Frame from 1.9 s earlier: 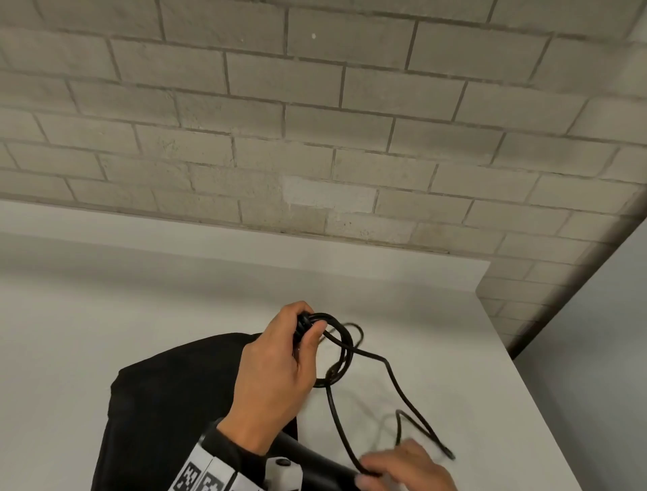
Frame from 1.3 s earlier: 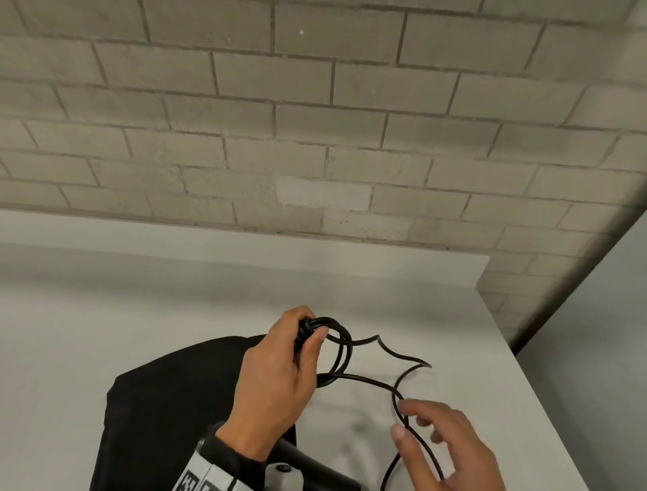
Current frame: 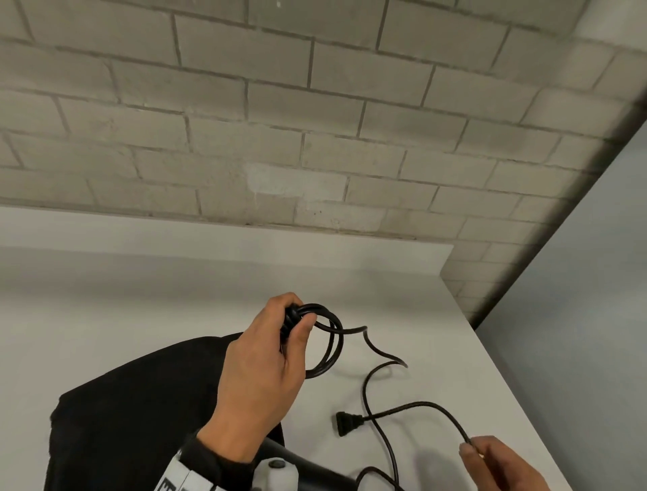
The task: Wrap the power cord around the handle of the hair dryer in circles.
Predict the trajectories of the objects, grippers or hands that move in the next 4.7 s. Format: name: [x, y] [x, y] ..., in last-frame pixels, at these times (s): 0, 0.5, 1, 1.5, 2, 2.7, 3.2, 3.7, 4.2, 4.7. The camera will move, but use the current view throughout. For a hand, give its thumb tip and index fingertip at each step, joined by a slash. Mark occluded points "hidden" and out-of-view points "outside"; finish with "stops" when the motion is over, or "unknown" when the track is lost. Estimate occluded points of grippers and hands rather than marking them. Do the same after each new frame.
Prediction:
black power cord with plug: [339, 346] [343, 355] [351, 359] [358, 376] [355, 370] [352, 363] [358, 360] [341, 346] [339, 351] [345, 361]
black hair dryer: [301, 472] [276, 458] [201, 447] [205, 452] [206, 451] [205, 452] [206, 454] [291, 476] [288, 472] [295, 469]
left hand: [311, 318]/[308, 310] [323, 329]/[320, 317] [345, 346]/[333, 327] [355, 354]/[334, 356] [334, 347]/[335, 346] [345, 353]/[343, 341] [342, 341]/[335, 331] [320, 332]/[311, 320] [320, 325]/[311, 310] [323, 328]/[315, 311]
right hand: [456, 456]/[463, 464] [359, 374]/[354, 350] [362, 327]/[360, 331] [339, 326]/[333, 333] [348, 381]/[325, 347] [334, 363]/[339, 382] [339, 361]/[359, 329] [308, 380]/[311, 401] [323, 408]/[316, 395] outside/[347, 426]

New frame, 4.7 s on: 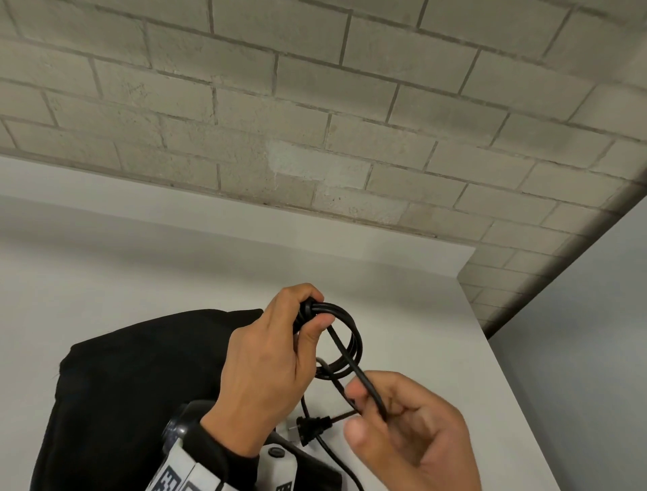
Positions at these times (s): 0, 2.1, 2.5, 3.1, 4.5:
black power cord with plug: [344, 346] [321, 321] [334, 326] stops
black hair dryer: [278, 448] [277, 445] [285, 451] [289, 457] [280, 452]
left hand: [324, 309]/[319, 293] [294, 286]/[288, 273] [313, 298]/[308, 283] [320, 302]/[315, 289] [313, 298]/[309, 285]

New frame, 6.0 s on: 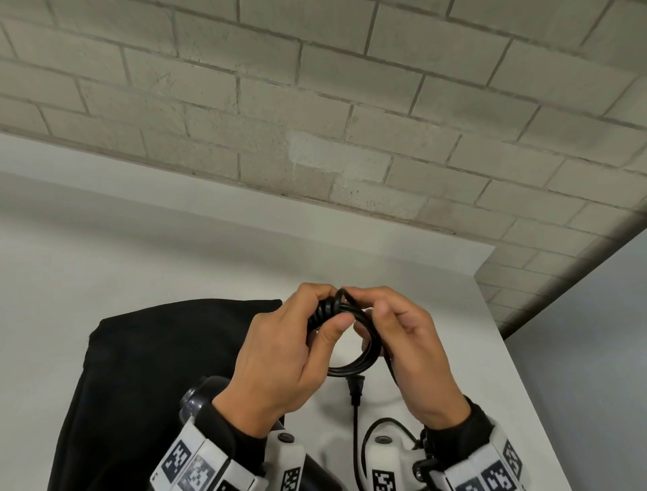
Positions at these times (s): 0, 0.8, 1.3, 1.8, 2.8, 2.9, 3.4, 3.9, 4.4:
black power cord with plug: [359, 329] [354, 311] [347, 309] [340, 288] [362, 296] [363, 295] [349, 286] [355, 282] [344, 282]
black hair dryer: [278, 445] [275, 429] [274, 434] [304, 422] [310, 396] [310, 395] [309, 392] [313, 393] [309, 389]
left hand: [345, 311]/[340, 296] [339, 299]/[345, 294] [334, 297]/[337, 285] [341, 293]/[339, 269] [343, 263]/[342, 248] [343, 261]/[341, 246] [323, 244]/[322, 232] [339, 247]/[333, 235] [322, 248]/[319, 233]
right hand: [371, 304]/[344, 296] [344, 319]/[335, 312] [345, 315]/[350, 313] [347, 299]/[324, 311] [363, 414]/[378, 393] [369, 421]/[378, 385] [456, 425]/[446, 422] unknown

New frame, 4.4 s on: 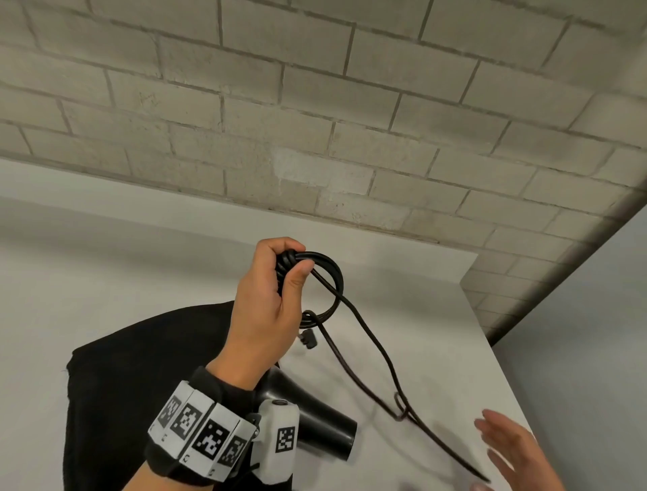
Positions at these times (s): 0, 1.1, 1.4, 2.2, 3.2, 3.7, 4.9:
black power cord with plug: [329, 296] hidden hidden [349, 302] [355, 322] stops

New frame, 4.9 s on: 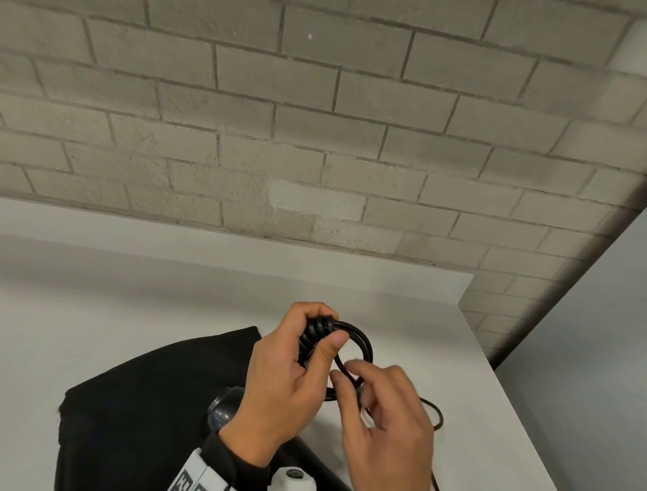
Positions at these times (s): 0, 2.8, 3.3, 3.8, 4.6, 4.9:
black power cord with plug: [346, 354] [329, 335] [311, 333] [330, 335] [336, 346] [347, 359]
black hair dryer: [288, 456] [293, 444] [288, 442] [291, 443] [292, 450] [288, 453]
left hand: [343, 337]/[339, 319] [315, 308]/[310, 304] [299, 301]/[297, 297] [317, 309]/[315, 307] [328, 316]/[331, 306] [336, 329]/[343, 330]
right hand: [335, 380]/[337, 369] [372, 439]/[367, 419] unknown

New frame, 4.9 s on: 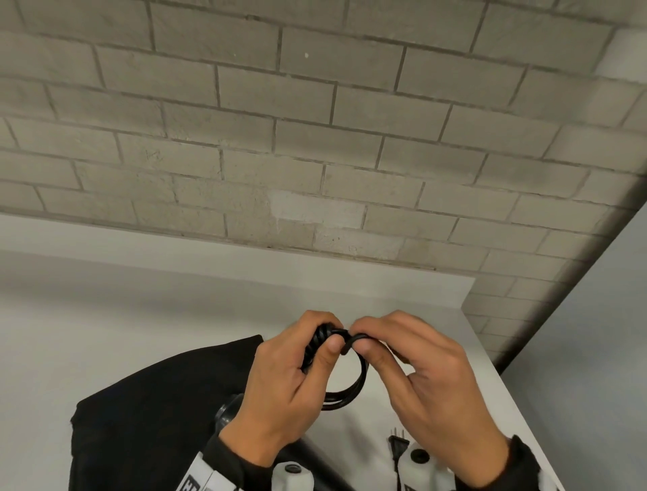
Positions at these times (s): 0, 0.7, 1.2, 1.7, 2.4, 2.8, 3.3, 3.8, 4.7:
black power cord with plug: [349, 362] [343, 376] [340, 366] [341, 350] [341, 341] [331, 342] [341, 348] hidden hidden
black hair dryer: [295, 454] [284, 460] [284, 458] [289, 451] [239, 409] [291, 446] [287, 448] hidden hidden
left hand: [338, 333]/[345, 335] [352, 353]/[343, 351] [338, 349]/[339, 344] [339, 344]/[337, 306] [340, 337]/[339, 318] [327, 331]/[324, 291] [327, 322]/[330, 301] unknown
right hand: [360, 340]/[349, 332] [341, 327]/[329, 329] [335, 375]/[331, 342] [343, 357]/[340, 354] [335, 355]/[339, 349] [327, 361]/[324, 381] [366, 423]/[360, 414] unknown

